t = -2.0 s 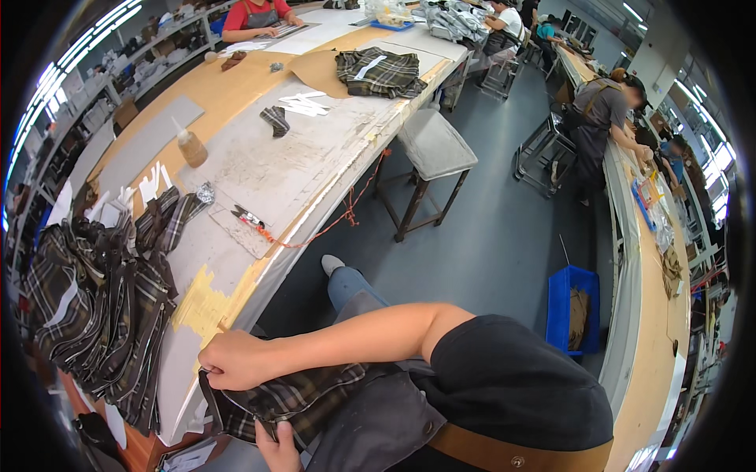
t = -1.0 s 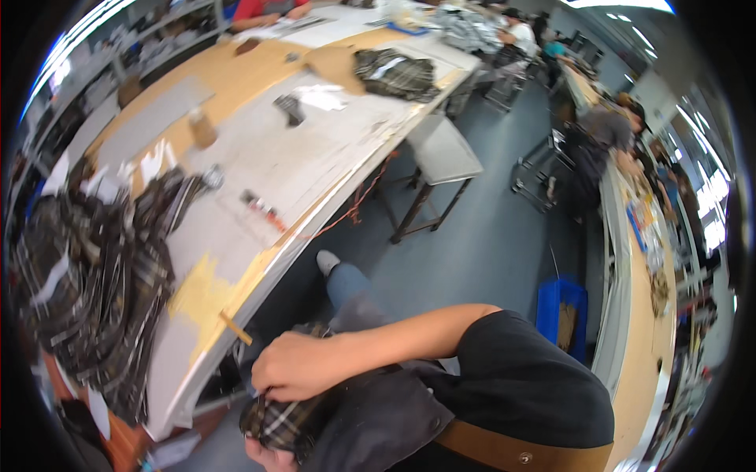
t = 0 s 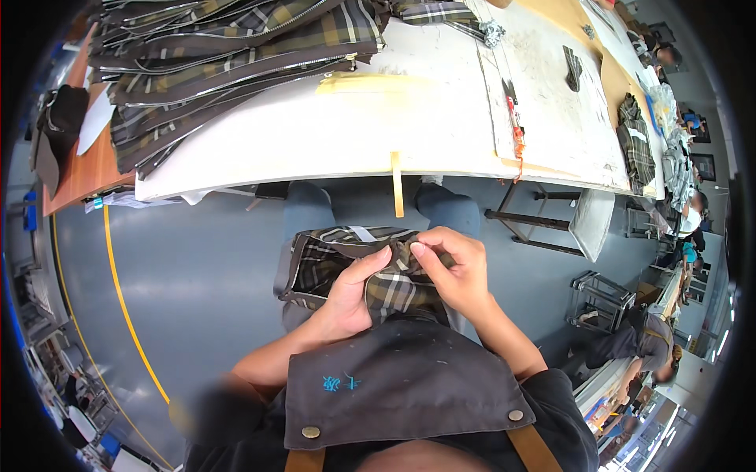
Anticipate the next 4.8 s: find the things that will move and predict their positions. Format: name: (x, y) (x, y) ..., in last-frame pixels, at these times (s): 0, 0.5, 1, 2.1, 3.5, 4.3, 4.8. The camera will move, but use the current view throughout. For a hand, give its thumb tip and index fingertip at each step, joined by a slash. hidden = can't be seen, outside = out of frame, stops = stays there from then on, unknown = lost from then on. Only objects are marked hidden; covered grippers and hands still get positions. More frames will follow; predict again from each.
plaid fabric piece with zipper: (390, 281) (391, 266) (392, 265) (390, 235) (402, 257) (402, 263) (402, 265)
left hand: (385, 246)/(409, 244) (384, 230)/(408, 232) (382, 226)/(407, 230) (374, 195)/(391, 197) (387, 216)/(385, 208) (390, 226)/(389, 225) (388, 231)/(388, 226)
right hand: (416, 246)/(418, 245) (411, 228)/(412, 232) (414, 227)/(414, 233) (407, 197)/(410, 201) (407, 215)/(408, 214) (401, 231)/(405, 218) (403, 233)/(401, 223)

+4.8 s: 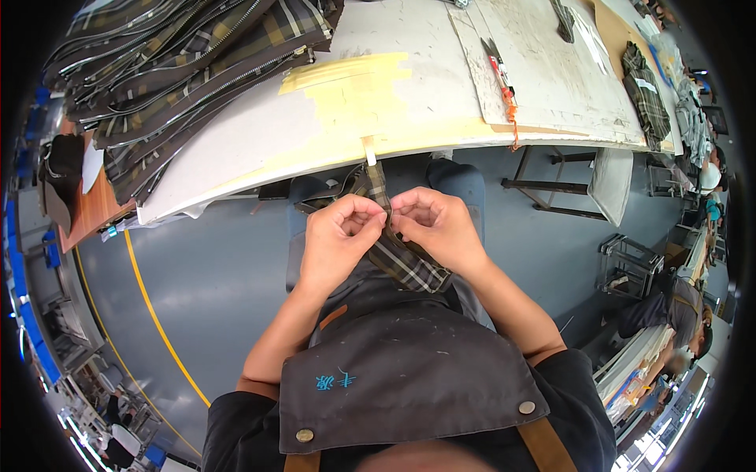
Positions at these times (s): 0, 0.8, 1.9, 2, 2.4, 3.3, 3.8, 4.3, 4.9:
left hand: (379, 218)/(378, 214) (381, 226)/(377, 217) (380, 227)/(379, 219) (380, 227)/(379, 219) (380, 227)/(379, 219) (385, 220)/(383, 218) (383, 224)/(381, 220) (380, 219)/(376, 214) (373, 191)/(372, 189)
right hand: (394, 218)/(392, 208) (402, 232)/(396, 224) (400, 228)/(395, 222) (399, 227)/(394, 222) (398, 229)/(394, 221) (392, 203)/(394, 192) (391, 200)/(392, 189) (389, 191)/(392, 186) (387, 190)/(391, 186)

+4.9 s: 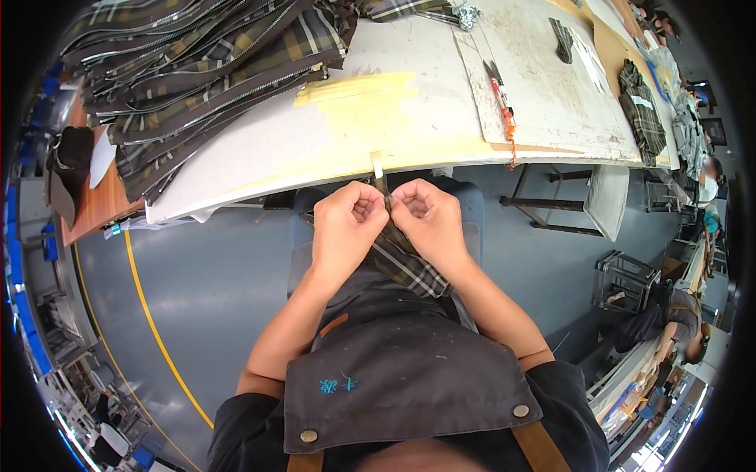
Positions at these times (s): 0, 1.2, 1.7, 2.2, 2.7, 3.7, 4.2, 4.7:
plaid fabric piece with zipper: (399, 254) (395, 246) (395, 247) (397, 245) (394, 251) (390, 250) (389, 250) (383, 249)
left hand: (378, 204)/(378, 201) (377, 190)/(374, 189) (378, 191)/(376, 189) (381, 187)/(374, 187) (370, 189)/(363, 190) (354, 176)/(351, 184) (358, 179)/(353, 182) (351, 182)/(362, 175)
right hand: (392, 203)/(395, 199) (389, 192)/(393, 187) (390, 186)/(392, 180) (391, 187)/(393, 181) (381, 192)/(386, 183) (375, 181)/(382, 177) (375, 178)/(385, 179) (374, 173)/(382, 174)

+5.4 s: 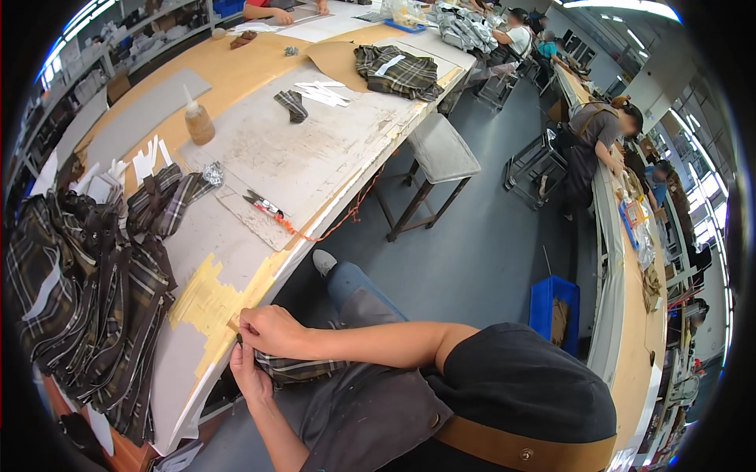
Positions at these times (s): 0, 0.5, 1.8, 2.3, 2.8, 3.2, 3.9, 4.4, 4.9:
red-handled thread snips: (267, 206) (267, 206) (288, 326) (279, 324) (258, 215) stops
left hand: (246, 342)/(247, 332) (247, 342)/(246, 330) (263, 338)/(262, 329) (264, 338)/(263, 327) (263, 336)/(262, 325) (262, 334)/(264, 322) (263, 330)/(267, 311) stops
right hand: (245, 331)/(250, 327) (247, 336)/(254, 330) (264, 318)/(283, 341) (256, 318)/(271, 336) (256, 303)/(260, 296) (275, 346)/(267, 339) (262, 328)/(268, 325) (253, 318)/(264, 322) (252, 328)/(261, 329)

